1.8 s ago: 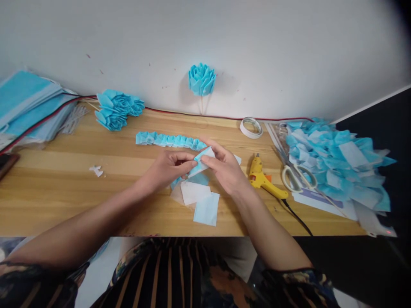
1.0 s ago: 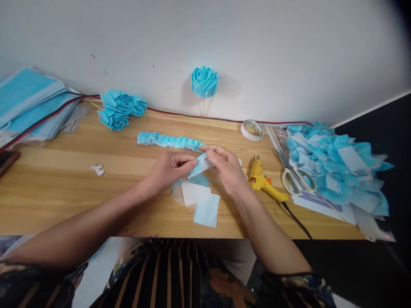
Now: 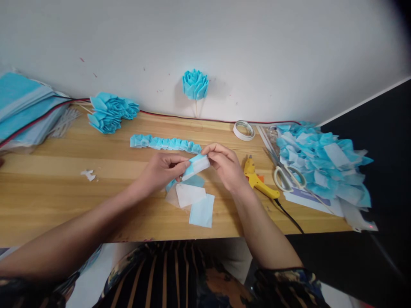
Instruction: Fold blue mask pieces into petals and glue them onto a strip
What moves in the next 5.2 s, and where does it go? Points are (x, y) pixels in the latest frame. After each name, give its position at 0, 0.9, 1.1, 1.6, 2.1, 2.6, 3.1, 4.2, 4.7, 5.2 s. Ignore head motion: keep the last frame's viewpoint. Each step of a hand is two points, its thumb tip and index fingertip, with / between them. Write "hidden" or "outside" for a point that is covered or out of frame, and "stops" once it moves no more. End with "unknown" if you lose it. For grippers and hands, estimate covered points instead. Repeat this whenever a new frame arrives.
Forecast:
folded blue mask piece: (196, 166) (191, 169) (193, 167) (193, 165) (193, 165) (190, 168) (191, 163) (187, 164) (186, 157) (193, 158)
left hand: (191, 164)/(184, 177) (194, 159)/(185, 174) (195, 166)/(188, 175) (191, 162)/(188, 173) (190, 156)/(191, 172) (191, 164)/(191, 172) (189, 163)/(186, 173) (190, 157)/(190, 162) (186, 151)/(185, 157) (190, 154)/(192, 159)
right hand: (207, 153)/(203, 156) (198, 158)/(193, 152) (198, 159)/(193, 151) (201, 154)/(197, 142) (201, 155)/(202, 158) (198, 159)/(197, 160) (203, 153)/(200, 148) (200, 159)/(194, 163) (206, 152)/(205, 142) (196, 158)/(195, 140)

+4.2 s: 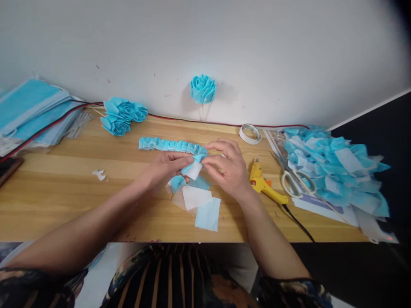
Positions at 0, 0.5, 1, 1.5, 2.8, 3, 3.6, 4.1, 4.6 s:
folded blue mask piece: (194, 167) (194, 159) (200, 160) (200, 170) (191, 156) stops
left hand: (198, 160)/(197, 164) (194, 154)/(192, 159) (197, 156)/(199, 162) (200, 167)/(197, 168) (192, 149)/(188, 155) (192, 151)/(188, 158) (195, 152)/(190, 157) stops
right hand: (207, 161)/(201, 166) (213, 155)/(212, 145) (204, 161)/(202, 143) (201, 171)/(196, 146) (200, 167)/(193, 155) (199, 168)/(186, 167) (197, 165)/(191, 166) (200, 162)/(196, 163) (196, 173)/(189, 176)

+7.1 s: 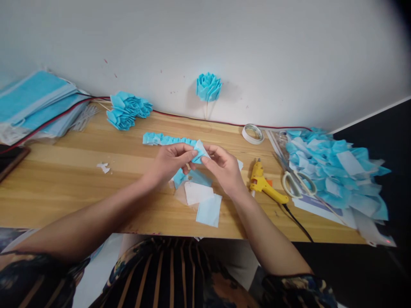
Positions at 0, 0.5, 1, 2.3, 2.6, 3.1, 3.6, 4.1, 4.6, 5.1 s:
folded blue mask piece: (200, 152) (203, 152) (206, 151) (185, 127) (185, 126) (204, 153) (202, 153) (202, 155) (203, 155) (200, 150)
yellow hot glue gun: (261, 181) (261, 181) (261, 181) (260, 180) (259, 178) (281, 162) (250, 159) stops
left hand: (202, 153)/(197, 158) (201, 148)/(199, 154) (201, 156)/(197, 157) (187, 133)/(180, 140) (186, 133)/(180, 142) (204, 158)/(193, 165) (201, 158)/(190, 164) (202, 158)/(191, 165) (201, 158)/(191, 166) (200, 153)/(189, 159)
right hand: (201, 158)/(199, 148) (206, 154)/(208, 157) (209, 152)/(210, 156) (270, 194)/(264, 172) (271, 191)/(262, 170) (291, 161)/(262, 144) (252, 161)/(229, 145) (248, 163)/(225, 147) (243, 163)/(222, 149) (246, 162)/(225, 152)

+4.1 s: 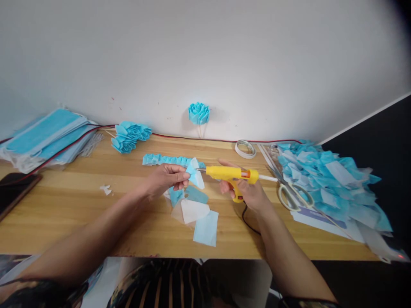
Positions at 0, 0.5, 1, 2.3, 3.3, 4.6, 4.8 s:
folded blue mask piece: (195, 174) (195, 174) (192, 169) (189, 161) (196, 169) stops
yellow hot glue gun: (234, 176) (233, 177) (235, 177) (242, 171) (255, 189) stops
left hand: (194, 177)/(185, 183) (193, 176)/(185, 184) (191, 172)/(183, 178) (189, 165)/(180, 173) (194, 174)/(184, 183) (192, 171)/(184, 181) (194, 174)/(185, 183)
right hand: (234, 179)/(216, 164) (230, 180)/(213, 167) (233, 179)/(216, 169) (246, 172)/(224, 165) (247, 188)/(245, 165) (205, 168)/(203, 141) (194, 176)/(195, 147)

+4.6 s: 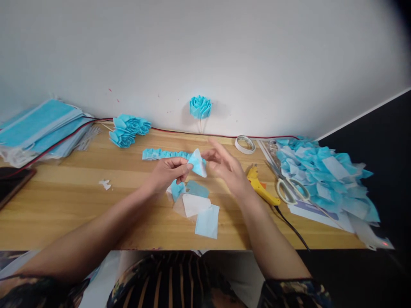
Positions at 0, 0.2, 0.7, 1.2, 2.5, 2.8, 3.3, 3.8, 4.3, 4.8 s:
right hand: (208, 162)/(206, 135) (197, 170)/(197, 141) (198, 169)/(196, 144) (199, 167)/(200, 142) (203, 168)/(197, 170) (201, 169)/(196, 170) (200, 167)/(203, 167) (200, 167)/(198, 152) stops

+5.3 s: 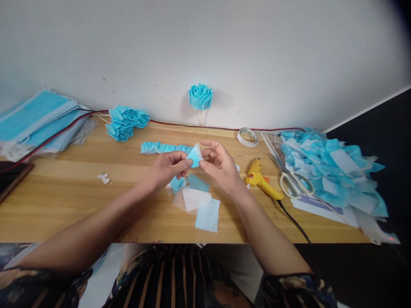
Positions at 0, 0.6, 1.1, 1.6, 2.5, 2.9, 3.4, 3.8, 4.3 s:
folded blue mask piece: (195, 157) (196, 158) (196, 157) (192, 159) (194, 169) (195, 168) (196, 167) (196, 166) (193, 164)
left hand: (195, 162)/(186, 171) (197, 165)/(187, 173) (199, 164)/(194, 163) (194, 165)/(189, 167) (198, 171)/(192, 173) (197, 171)/(191, 171) (198, 169)/(190, 172) (199, 167)/(190, 171) (195, 166)/(191, 167)
right hand: (199, 162)/(201, 145) (199, 163)/(200, 144) (200, 163)/(200, 143) (197, 166)/(194, 146) (201, 164)/(195, 165) (206, 162)/(191, 166) (208, 160)/(192, 164) (207, 160)/(192, 164) (210, 156)/(205, 148)

